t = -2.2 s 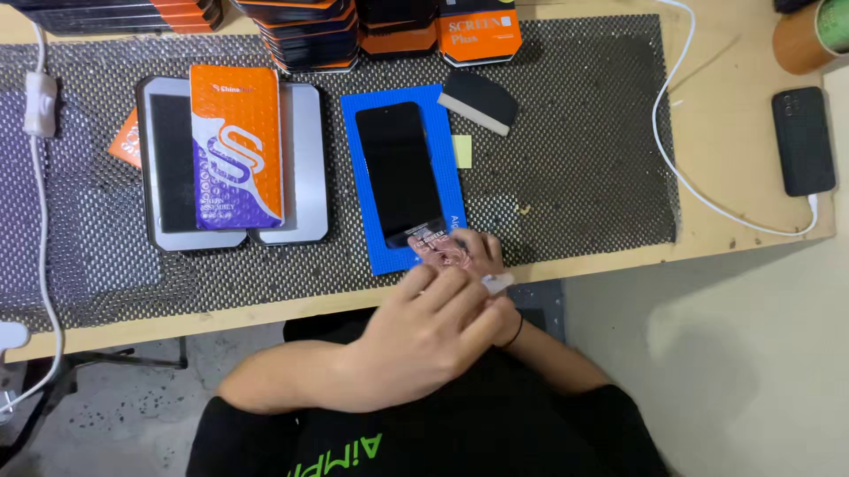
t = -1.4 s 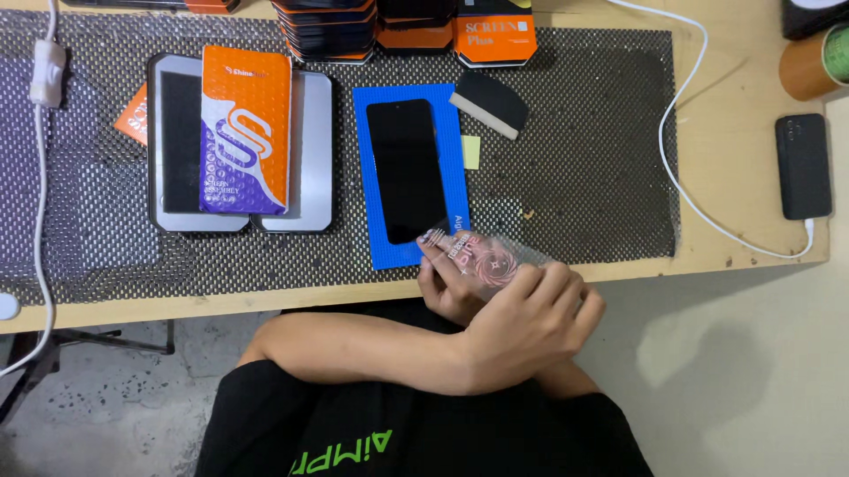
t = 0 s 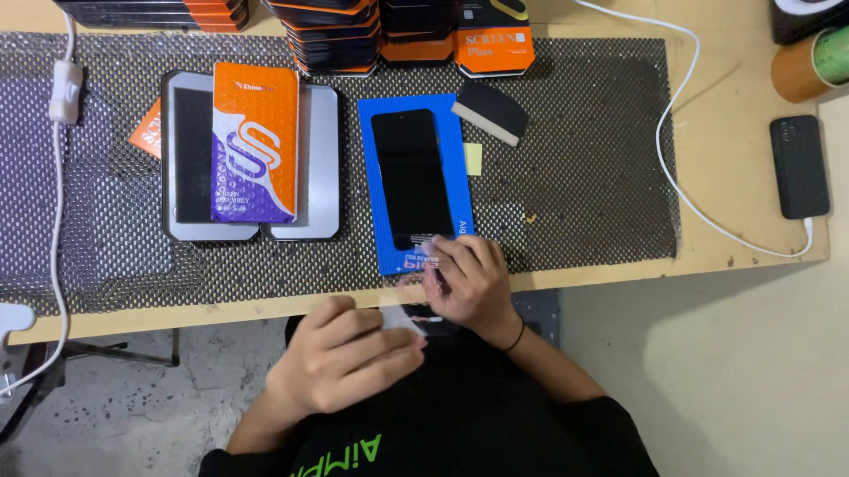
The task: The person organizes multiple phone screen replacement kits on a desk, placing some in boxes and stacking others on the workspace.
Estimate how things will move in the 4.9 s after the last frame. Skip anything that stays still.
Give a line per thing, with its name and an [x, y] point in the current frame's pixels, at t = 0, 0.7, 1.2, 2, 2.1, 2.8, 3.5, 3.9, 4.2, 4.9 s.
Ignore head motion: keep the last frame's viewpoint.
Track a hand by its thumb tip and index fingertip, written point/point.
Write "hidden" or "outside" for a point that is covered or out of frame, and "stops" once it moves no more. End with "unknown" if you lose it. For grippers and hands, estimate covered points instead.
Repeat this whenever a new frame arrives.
clear printed protective film: [419, 289] [445, 288] [447, 284] [446, 280] [445, 281] [440, 267] [417, 176] stops
black squeegee with pale edge: [491, 113] [491, 113] [491, 113] [491, 113] [491, 113] [491, 113] [491, 113] [478, 109] [479, 114] [483, 142]
left hand: [417, 341]/[415, 343] [462, 360]/[468, 362] [462, 354]/[465, 355] [456, 336]/[452, 344] [453, 338]/[454, 344] [462, 340]/[460, 347] [416, 262]/[411, 252] [405, 166]/[396, 147] [424, 130]/[407, 102] [412, 123]/[401, 115]
right hand: [429, 262]/[426, 246] [435, 262]/[431, 255] [428, 263]/[433, 247] [418, 268]/[444, 240] [420, 266]/[442, 242] [417, 267]/[414, 246] [434, 257]/[428, 234] [478, 144]/[489, 107] [470, 130]/[491, 81] [477, 138]/[477, 127]

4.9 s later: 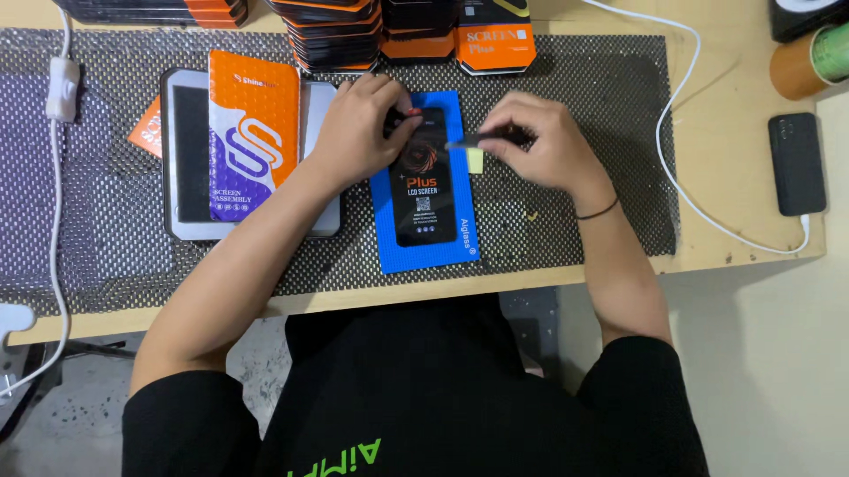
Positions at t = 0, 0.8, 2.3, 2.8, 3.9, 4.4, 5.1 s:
black squeegee with pale edge: [488, 139] [438, 239] [420, 236] [416, 222] [411, 186] [404, 122] [500, 123]
left hand: [416, 120]/[405, 112] [421, 104]/[405, 104] [420, 98]/[404, 98] [420, 99]/[404, 98] [419, 101]/[403, 98] [386, 80]/[379, 85] [420, 171]/[390, 102]
right hand: [482, 136]/[482, 124] [434, 244]/[437, 239] [420, 229]/[436, 230] [411, 225]/[421, 222] [413, 185]/[422, 190] [410, 130]/[424, 141] [496, 118]/[485, 107]

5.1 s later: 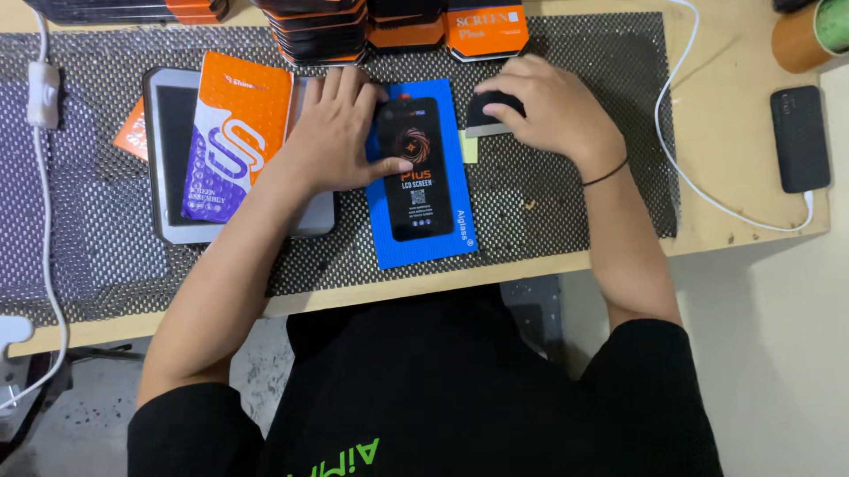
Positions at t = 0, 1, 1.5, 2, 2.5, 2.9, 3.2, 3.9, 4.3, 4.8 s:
clear printed protective film: [414, 170] [442, 80] hidden hidden hidden hidden hidden hidden hidden hidden
phone screen with red back: [414, 170] [447, 83] [412, 66] [403, 56] [425, 37] [420, 38] [427, 49] [399, 32] [381, 22] [374, 23]
black squeegee with pale edge: [492, 114] [503, 113] [512, 112] stops
left hand: [412, 167]/[379, 97] [412, 114]/[371, 67] [397, 117]/[413, 84] [408, 117]/[395, 71] [426, 144]/[410, 63] [404, 115]/[410, 68] [426, 131]/[423, 94] [402, 99]/[395, 56] [377, 84]/[368, 34] [370, 87]/[363, 37]
right hand: [487, 109]/[476, 98] [446, 117]/[440, 105] [439, 150]/[427, 97] [432, 136]/[428, 123] [428, 149]/[435, 95] [427, 154]/[430, 90] [413, 160]/[435, 92] [418, 145]/[418, 88] [405, 185]/[403, 127] [416, 231]/[407, 228]

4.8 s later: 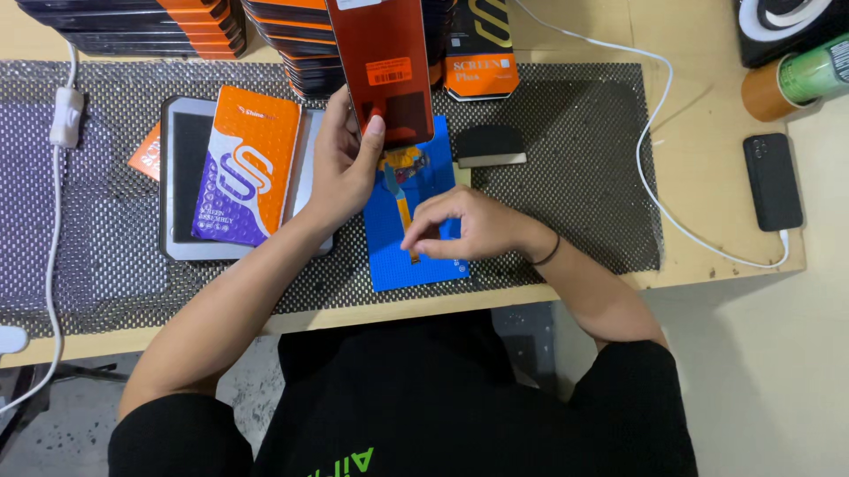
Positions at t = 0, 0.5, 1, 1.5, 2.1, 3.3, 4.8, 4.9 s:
phone screen with red back: [385, 66] [390, 68] [411, 74] [410, 78] [409, 80] [411, 82] [474, 129] [478, 134]
left hand: [376, 119]/[372, 76] [381, 124]/[381, 83] [397, 133]/[399, 97] [393, 132]/[395, 99] [396, 133]/[397, 98] [396, 135]/[399, 105] [434, 185]/[444, 129] [438, 188]/[449, 134]
right hand: [414, 252]/[406, 250] [424, 245]/[404, 222] [442, 220]/[419, 198] [444, 223]/[419, 202] [438, 220]/[418, 221] [431, 210]/[431, 216] [497, 126]/[534, 69] [484, 125]/[537, 76]

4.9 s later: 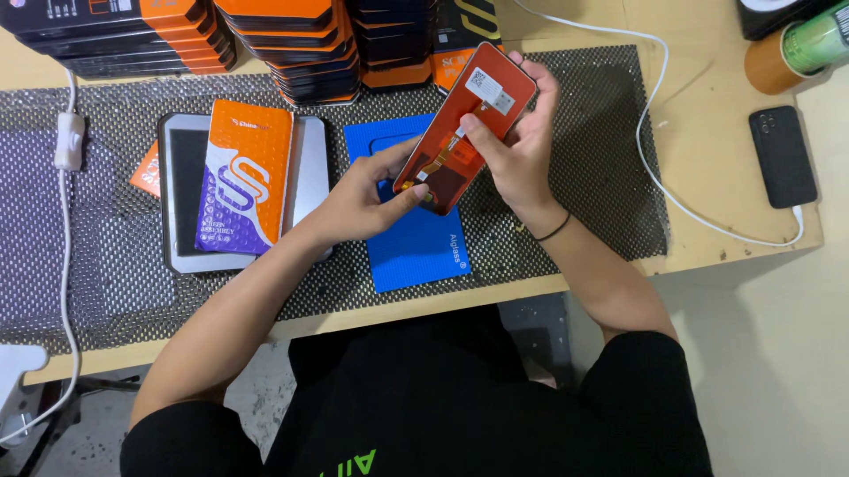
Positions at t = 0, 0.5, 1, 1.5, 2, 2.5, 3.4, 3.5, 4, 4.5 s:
phone screen with red back: [464, 127] [484, 125] [489, 108] [494, 105] [469, 119] [419, 134] hidden hidden hidden hidden
orange and purple bubble pouch: [244, 178] [265, 179] [330, 171] [349, 192] [343, 188] [313, 175] [381, 152] [382, 149] [328, 190] [293, 196]
left hand: [427, 185]/[435, 130] [316, 121]/[202, 83] [373, 159]/[318, 81] [430, 198]/[398, 108] [432, 186]/[397, 109] [405, 170]/[386, 104] [403, 177]/[379, 93] [406, 176]/[378, 93] [366, 204]/[309, 118] [321, 174]/[264, 135]
right hand: [469, 118]/[520, 64] [494, 103]/[547, 62] [509, 94]/[559, 68] [521, 94]/[572, 78] [492, 114]/[541, 93] [420, 173]/[453, 124] [440, 151]/[445, 123] [424, 163]/[443, 123] [412, 172]/[402, 147] [404, 179]/[395, 174]

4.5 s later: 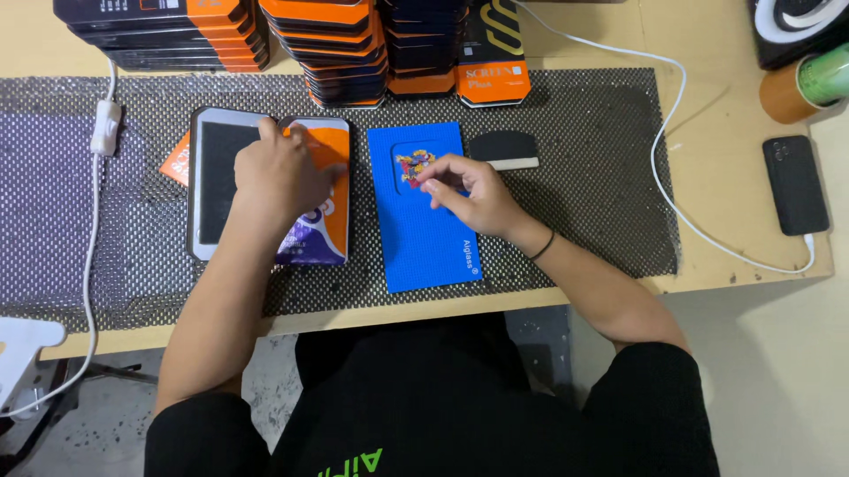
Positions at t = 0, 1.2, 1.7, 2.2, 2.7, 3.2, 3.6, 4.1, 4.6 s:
orange and purple bubble pouch: [316, 193] [293, 185] [298, 184] hidden hidden hidden hidden hidden hidden
black tin case with yellow logo: [252, 188] [204, 197] [203, 189] [250, 199] [291, 201] [276, 198] [267, 192] [266, 176] [316, 188]
orange Screen Plus cardboard sleeve: [176, 162] [176, 162] [176, 162] [176, 162] [176, 162] [176, 162] [176, 162] [176, 162] [252, 174]
left hand: [343, 174]/[291, 134] [222, 132]/[183, 118] [216, 121]/[184, 106] [295, 120]/[301, 112] [327, 147]/[292, 115] [295, 118]/[267, 99] [283, 113]/[261, 106] [260, 101]/[235, 90] [253, 106]/[223, 82]
right hand: [426, 184]/[418, 178] [309, 280]/[268, 254] [308, 275]/[269, 250] [321, 231]/[347, 233] [336, 176]/[348, 135] [340, 165]/[339, 121] [339, 165]/[329, 144] [333, 186]/[345, 199] [352, 148]/[341, 126]

